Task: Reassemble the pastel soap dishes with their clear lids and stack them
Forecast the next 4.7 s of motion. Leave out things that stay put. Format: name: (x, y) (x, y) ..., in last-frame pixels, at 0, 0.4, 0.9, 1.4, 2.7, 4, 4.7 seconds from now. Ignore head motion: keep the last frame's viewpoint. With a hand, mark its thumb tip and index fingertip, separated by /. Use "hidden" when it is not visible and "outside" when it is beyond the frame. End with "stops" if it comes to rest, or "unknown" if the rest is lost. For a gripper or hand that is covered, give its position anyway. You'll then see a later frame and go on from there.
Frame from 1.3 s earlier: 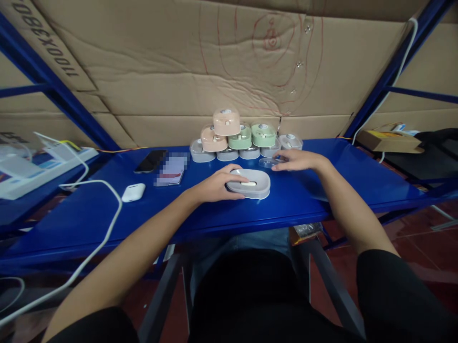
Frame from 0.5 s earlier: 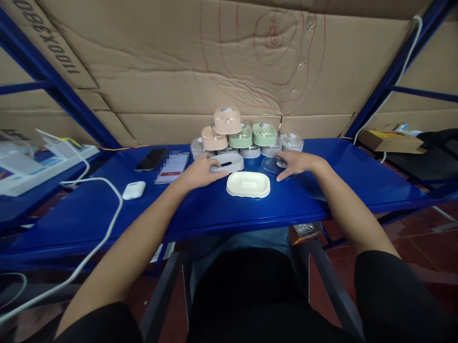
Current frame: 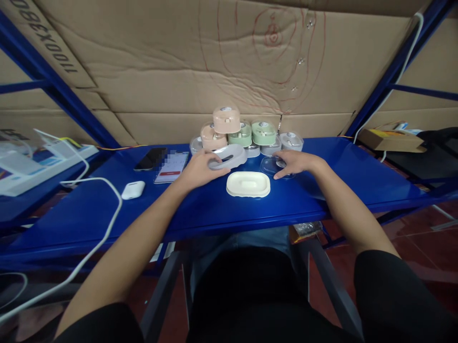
gray soap dish body: (228, 157) (251, 181) (252, 180) (249, 179) (307, 143) (312, 143) (312, 143)
clear lid of gray dish: (273, 165) (272, 165) (259, 159) (250, 173) (307, 138) stops
cream base of gray dish: (248, 185) (248, 185) (248, 185) (257, 191) hidden hidden hidden
green soap dish body: (264, 135) (264, 135) (264, 135) (264, 135) (264, 135) (257, 151) (246, 178)
clear lid of green dish: (264, 128) (264, 128) (264, 128) (264, 128) (264, 128) (260, 142) (247, 171)
left hand: (229, 171)/(222, 165) (245, 197)/(244, 183) (250, 196)/(241, 157) (249, 195)/(242, 162) (248, 191)/(242, 168) (245, 177)/(235, 153) (246, 194)/(240, 156)
right hand: (273, 179)/(270, 157) (273, 180)/(268, 159) (259, 177)/(251, 151) (248, 191)/(239, 164) (313, 133)/(317, 132) (270, 156)/(261, 140) (246, 190)/(237, 162)

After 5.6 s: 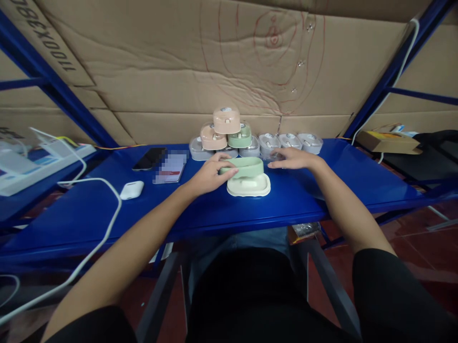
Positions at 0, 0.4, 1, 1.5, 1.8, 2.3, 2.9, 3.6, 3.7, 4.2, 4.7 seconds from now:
green soap dish body: (244, 169) (229, 164) (227, 165) (246, 172) (251, 180) (252, 179) (252, 182) (247, 180) (247, 181) (282, 186) hidden
clear lid of green dish: (270, 158) (269, 164) (269, 164) (274, 162) (271, 150) (271, 146) (252, 172) (250, 176) (250, 176) (284, 179) hidden
left hand: (237, 171)/(236, 172) (230, 173)/(223, 170) (226, 178)/(219, 172) (240, 188)/(236, 179) (245, 198)/(245, 182) (249, 196)/(246, 159) (251, 197)/(241, 156) (249, 196)/(245, 168) (248, 196)/(245, 167) (248, 194)/(247, 177) (249, 193)/(246, 181)
right hand: (267, 167)/(268, 158) (274, 180)/(266, 160) (273, 181)/(265, 160) (270, 178)/(265, 160) (267, 169)/(268, 149) (262, 163)/(261, 137) (254, 192)/(242, 165) (249, 195)/(236, 167) (250, 196)/(236, 168) (282, 199)/(275, 169) unknown

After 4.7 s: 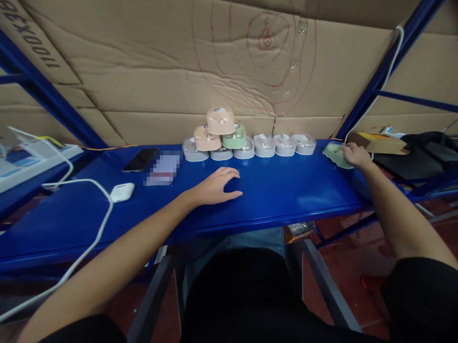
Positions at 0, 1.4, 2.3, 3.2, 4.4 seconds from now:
gray soap dish body: (265, 147) (267, 159) (243, 181) (227, 162) (246, 182)
clear lid of gray dish: (264, 140) (267, 151) (244, 175) (266, 162) (265, 163)
left hand: (243, 194)/(241, 182) (242, 194)/(241, 181) (242, 198)/(238, 161) (226, 174)/(224, 168) (239, 198)/(240, 185)

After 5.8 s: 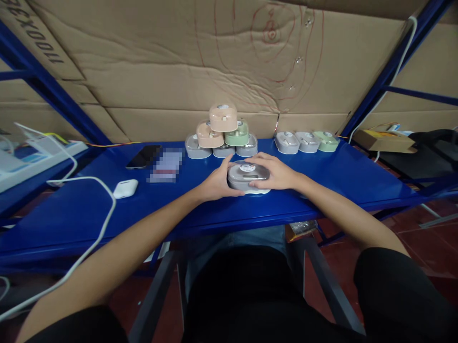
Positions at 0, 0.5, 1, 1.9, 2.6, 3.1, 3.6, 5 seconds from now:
gray soap dish body: (248, 179) (249, 180) (247, 180) (268, 152) (265, 144) (266, 144) stops
clear lid of gray dish: (248, 171) (248, 173) (247, 175) (268, 145) (264, 139) stops
peach soap dish body: (223, 120) (223, 120) (223, 120) (223, 120) (223, 120) (223, 120) (218, 117) (246, 181)
clear lid of peach dish: (223, 110) (223, 110) (223, 110) (223, 110) (223, 110) (223, 110) (219, 109) (252, 162)
left hand: (245, 195)/(237, 152) (246, 196)/(240, 155) (245, 196)/(243, 163) (239, 182)/(238, 165) (239, 182)/(239, 168) (239, 182)/(240, 169) (239, 182)/(240, 169) (243, 195)/(240, 155)
right hand: (249, 187)/(241, 163) (249, 189)/(240, 164) (247, 193)/(240, 166) (257, 158)/(271, 144) (263, 146)/(270, 138) (228, 129)/(239, 114) (214, 123)/(225, 112) (254, 175)/(245, 155)

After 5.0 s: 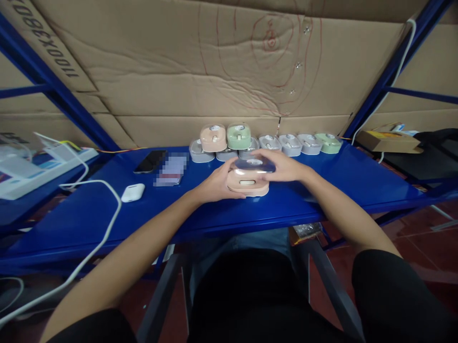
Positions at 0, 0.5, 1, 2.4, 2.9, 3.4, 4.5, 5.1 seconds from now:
clear lid of gray dish: (269, 140) (271, 164) (271, 166) (273, 165) (272, 163) (252, 170) (270, 141) (270, 141)
peach soap dish body: (248, 184) (251, 180) (233, 165) (251, 181) (251, 180) (250, 185) (248, 176) (330, 123)
clear lid of peach dish: (253, 165) (272, 164) (272, 166) (273, 165) (272, 163) (252, 170) (250, 169) (334, 119)
left hand: (246, 198)/(242, 158) (246, 192)/(248, 184) (233, 172)/(228, 172) (246, 196)/(244, 183) (243, 195)/(248, 169) (246, 197)/(241, 160) (244, 188)/(237, 157) (235, 172)/(230, 152)
right hand: (256, 178)/(247, 158) (271, 177)/(269, 160) (276, 183)/(269, 161) (275, 183)/(268, 164) (272, 178)/(270, 158) (254, 187)/(242, 161) (254, 192)/(241, 158) (323, 130)/(341, 118)

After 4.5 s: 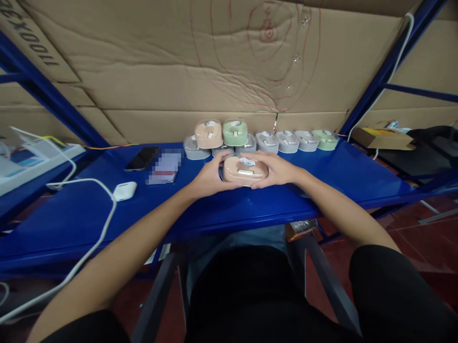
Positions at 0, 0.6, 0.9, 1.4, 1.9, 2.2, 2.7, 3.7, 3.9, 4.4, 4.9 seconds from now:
peach soap dish body: (245, 172) (328, 118) (318, 127) stops
clear lid of peach dish: (247, 166) (331, 115) (319, 123) stops
green soap dish body: (235, 134) (235, 134) (235, 134) (235, 134) (235, 134) (228, 134) (250, 130) (245, 172) (247, 176) (247, 176) (231, 159)
clear lid of green dish: (235, 125) (235, 125) (235, 125) (235, 125) (235, 125) (230, 123) (250, 123) (250, 164) (251, 161) (268, 155) (265, 158)
left hand: (241, 185)/(234, 153) (232, 169)/(226, 149) (233, 170)/(226, 152) (234, 173)/(229, 154) (234, 173)/(232, 157) (234, 173)/(231, 158) (229, 163)/(222, 148) (241, 186)/(234, 155) (240, 191)/(233, 153) (239, 192)/(243, 178) (229, 172)/(223, 166)
right hand: (251, 189)/(238, 154) (320, 126)/(338, 114) (313, 131)/(331, 121) (300, 125)/(314, 111) (223, 154)/(219, 123) (235, 145)/(225, 132) (254, 141)/(250, 117) (240, 187)/(230, 159) (241, 182)/(234, 156) (251, 164)/(257, 158) (257, 168)/(265, 158)

